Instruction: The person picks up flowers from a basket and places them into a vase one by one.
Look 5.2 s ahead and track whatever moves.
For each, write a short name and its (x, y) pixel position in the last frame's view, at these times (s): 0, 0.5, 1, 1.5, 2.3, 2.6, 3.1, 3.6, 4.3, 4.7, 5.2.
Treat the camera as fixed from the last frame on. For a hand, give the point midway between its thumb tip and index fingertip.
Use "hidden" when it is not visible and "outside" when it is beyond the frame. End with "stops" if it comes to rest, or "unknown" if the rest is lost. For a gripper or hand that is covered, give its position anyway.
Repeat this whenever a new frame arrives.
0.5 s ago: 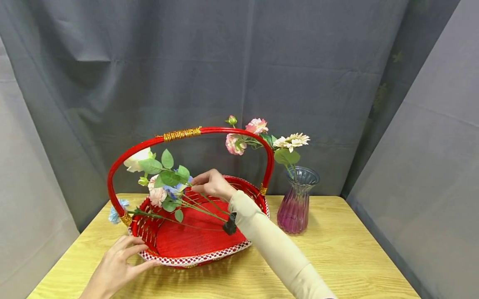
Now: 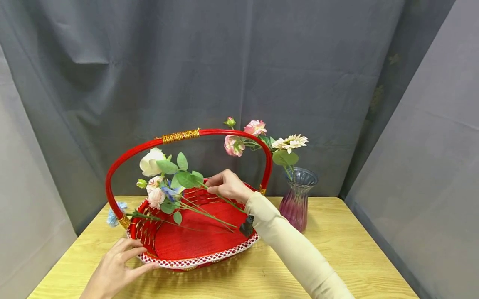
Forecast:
white rose with leafy stem: (182, 176) (206, 173) (231, 170) (250, 162) (256, 130) (252, 122) (262, 118) (274, 127) (275, 136) (274, 140) (275, 144)
right hand: (215, 188) (234, 190) (253, 189) (266, 182) (274, 156) (273, 149) (278, 143) (286, 151) (285, 157) (288, 159) (288, 163)

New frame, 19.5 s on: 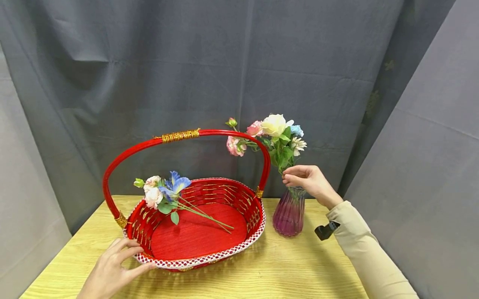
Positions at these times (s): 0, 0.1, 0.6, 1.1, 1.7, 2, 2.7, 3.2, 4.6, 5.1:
blue iris flower: (177, 188) (177, 188) (177, 188) (177, 188) (177, 188) (177, 188) (177, 188) (181, 184) (208, 163) (194, 168)
right hand: (290, 175) (287, 177) (265, 188) (242, 196) (224, 192) (215, 193) (205, 203) (206, 204) (230, 185) (223, 184)

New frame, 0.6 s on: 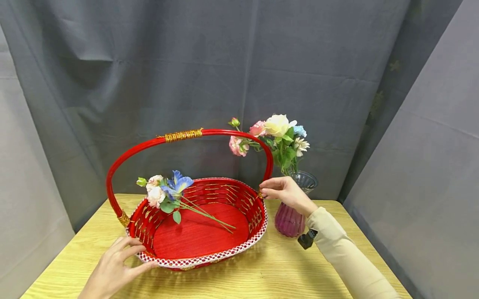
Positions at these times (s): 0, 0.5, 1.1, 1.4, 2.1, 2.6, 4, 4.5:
blue iris flower: (180, 187) (180, 187) (180, 187) (180, 187) (180, 187) (183, 184) (211, 163) (196, 168)
right hand: (268, 189) (244, 196) (226, 192) (217, 193) (207, 202) (208, 204) (232, 185) (225, 184)

